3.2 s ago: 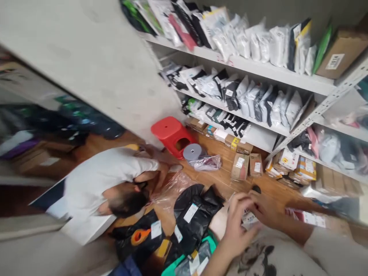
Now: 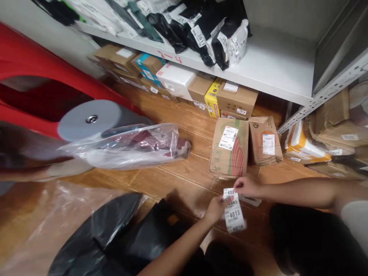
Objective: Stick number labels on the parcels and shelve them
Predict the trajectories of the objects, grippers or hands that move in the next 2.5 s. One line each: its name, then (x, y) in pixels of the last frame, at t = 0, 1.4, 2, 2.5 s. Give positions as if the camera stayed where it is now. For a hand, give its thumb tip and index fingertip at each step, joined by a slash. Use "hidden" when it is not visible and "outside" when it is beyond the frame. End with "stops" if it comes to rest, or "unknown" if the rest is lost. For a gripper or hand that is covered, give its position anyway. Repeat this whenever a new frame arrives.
strip of number labels: (233, 212) (229, 211) (231, 210) (229, 221)
left hand: (234, 201)/(230, 207) (223, 197)/(229, 206) (229, 200)/(232, 201) (234, 209)/(230, 213)
right hand: (233, 192)/(234, 191) (225, 201)/(224, 196) (229, 197)/(231, 194) (233, 200)/(235, 199)

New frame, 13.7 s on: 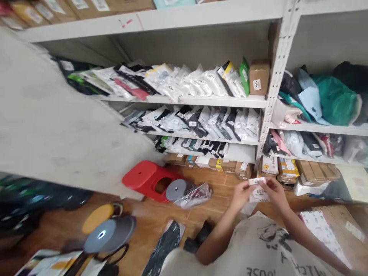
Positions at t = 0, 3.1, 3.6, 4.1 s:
strip of number labels: (258, 191) hidden outside outside
number label 4013: (258, 182) hidden hidden outside

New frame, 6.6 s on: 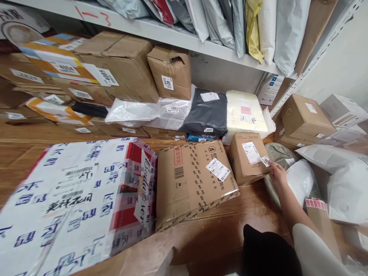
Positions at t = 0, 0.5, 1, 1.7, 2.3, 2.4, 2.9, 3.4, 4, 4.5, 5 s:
strip of number labels: hidden hidden (207, 252) (206, 243) (208, 239) (213, 252) (191, 268) (182, 274) (171, 259) outside outside
right hand: (269, 160)/(271, 164) (265, 165)/(268, 166) (202, 252)/(200, 242) (204, 217)/(207, 215) (208, 220)/(209, 214) (213, 228)/(214, 221) (227, 202)/(231, 204) unknown

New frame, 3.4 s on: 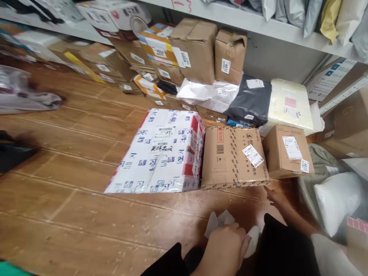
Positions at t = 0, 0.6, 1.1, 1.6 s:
strip of number labels: (223, 222) (230, 205) (219, 209) (215, 210)
left hand: (243, 238)/(243, 248) (229, 203)/(224, 184) (216, 200)/(220, 201) (210, 194)/(217, 193)

